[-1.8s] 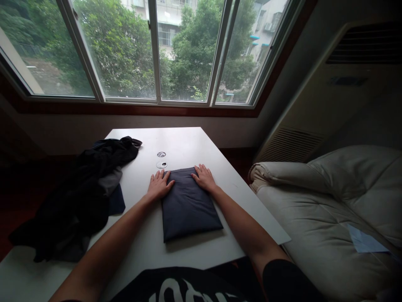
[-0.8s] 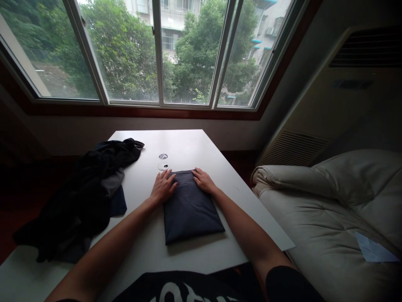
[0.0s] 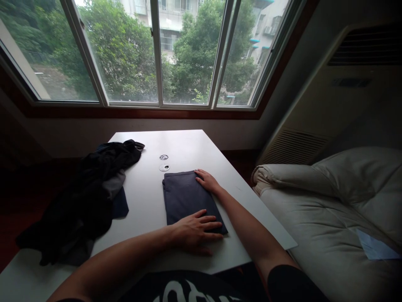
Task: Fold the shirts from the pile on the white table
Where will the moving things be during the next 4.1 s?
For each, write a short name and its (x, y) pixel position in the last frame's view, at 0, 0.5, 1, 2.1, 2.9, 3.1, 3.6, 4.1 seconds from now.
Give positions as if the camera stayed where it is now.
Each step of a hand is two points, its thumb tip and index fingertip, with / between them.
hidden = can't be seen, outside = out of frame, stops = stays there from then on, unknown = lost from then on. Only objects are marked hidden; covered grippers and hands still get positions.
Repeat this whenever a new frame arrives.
left hand: (212, 256)/(225, 238) (210, 256)/(225, 240) (213, 254)/(224, 242) (172, 180)/(169, 172) stops
right hand: (197, 178)/(195, 170) (186, 189)/(183, 179) (194, 179)/(192, 172) (186, 188)/(185, 177) (197, 178)/(197, 170) (189, 183)/(187, 173) (200, 173)/(198, 169) (203, 172)/(201, 169)

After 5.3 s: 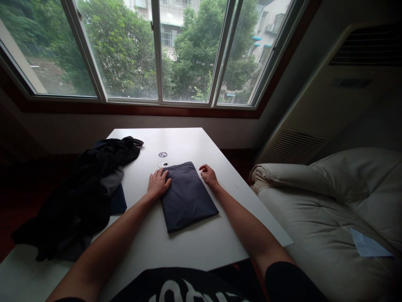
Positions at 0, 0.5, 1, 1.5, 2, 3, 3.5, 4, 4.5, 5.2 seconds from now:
right hand: (202, 174)/(200, 171) (201, 174)/(196, 167) (200, 174)/(194, 170) (201, 174)/(195, 171) (201, 175)/(194, 173) (201, 175)/(198, 174) (200, 175)/(199, 177) (195, 178)/(195, 179) (170, 213)/(171, 204) (169, 208)/(171, 191)

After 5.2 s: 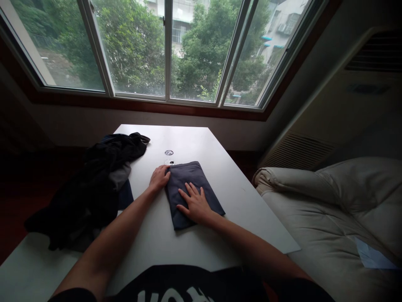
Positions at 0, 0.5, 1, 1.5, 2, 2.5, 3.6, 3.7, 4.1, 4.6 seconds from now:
folded blue-gray shirt: (193, 192) (201, 172) (211, 158) (211, 155) (211, 149) stops
right hand: (177, 206)/(178, 189) (191, 179)/(192, 170) (205, 165)/(207, 163) (203, 165)/(207, 160) (206, 159)/(208, 154) (208, 157)/(210, 152) (197, 173)/(195, 168) stops

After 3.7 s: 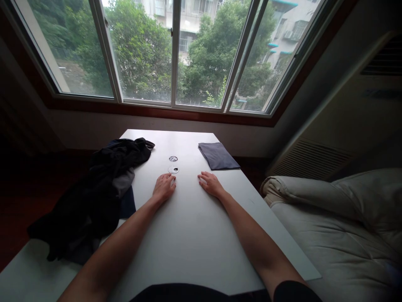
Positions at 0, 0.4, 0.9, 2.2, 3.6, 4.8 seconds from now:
black polo shirt: (88, 195) (88, 195) (88, 195) (89, 194) (201, 207) (197, 200)
right hand: (200, 182)/(198, 177) (201, 182)/(198, 177) (200, 182)/(198, 177) (240, 178)/(244, 176) unknown

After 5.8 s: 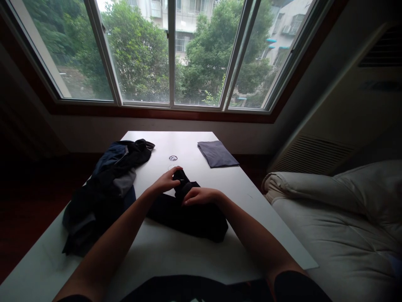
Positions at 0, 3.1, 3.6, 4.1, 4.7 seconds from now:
black polo shirt: (190, 209) hidden hidden (186, 222) (178, 218)

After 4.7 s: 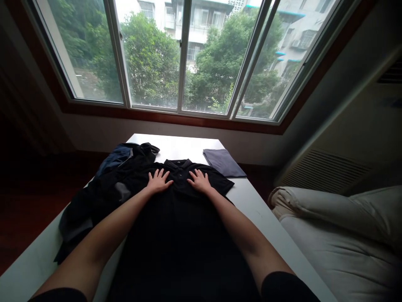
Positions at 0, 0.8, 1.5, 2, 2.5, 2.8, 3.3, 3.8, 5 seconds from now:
black polo shirt: (179, 231) (178, 224) (178, 224) (179, 221) (181, 220) (184, 223) (185, 227) (179, 226) (182, 225)
left hand: (174, 180)/(169, 172) (166, 171)/(164, 166) (169, 173)/(166, 166) (167, 168)/(166, 163) (178, 213)/(182, 199) (172, 248)/(182, 222) (165, 249)/(177, 226) (160, 192)/(162, 186) (207, 193)/(207, 181)
right hand: (188, 180)/(191, 172) (189, 171)/(192, 166) unknown

